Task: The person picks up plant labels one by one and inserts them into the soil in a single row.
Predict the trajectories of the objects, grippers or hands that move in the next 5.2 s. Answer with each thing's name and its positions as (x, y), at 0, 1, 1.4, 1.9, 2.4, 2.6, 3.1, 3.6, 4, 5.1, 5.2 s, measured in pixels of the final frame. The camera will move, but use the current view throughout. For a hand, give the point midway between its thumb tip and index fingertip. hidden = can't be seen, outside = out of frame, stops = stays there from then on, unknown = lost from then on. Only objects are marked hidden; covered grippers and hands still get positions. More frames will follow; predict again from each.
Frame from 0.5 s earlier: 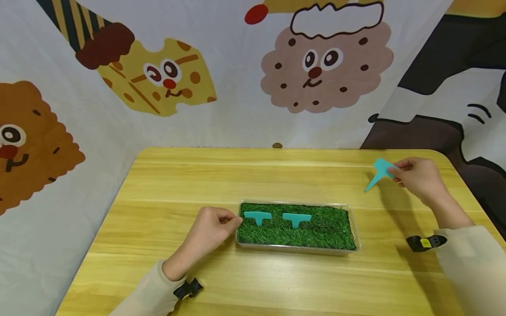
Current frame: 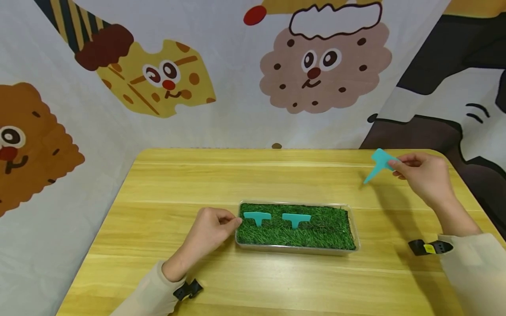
teal T-shaped plant label: (381, 162) (392, 159) (389, 168) (379, 179) (367, 191) (361, 197) (349, 208) (343, 214) (341, 214) (334, 219) (334, 219)
right hand: (396, 162) (409, 163) (407, 173) (399, 184) (387, 195) (380, 200) (368, 210) (360, 216) (358, 214) (350, 220) (350, 220)

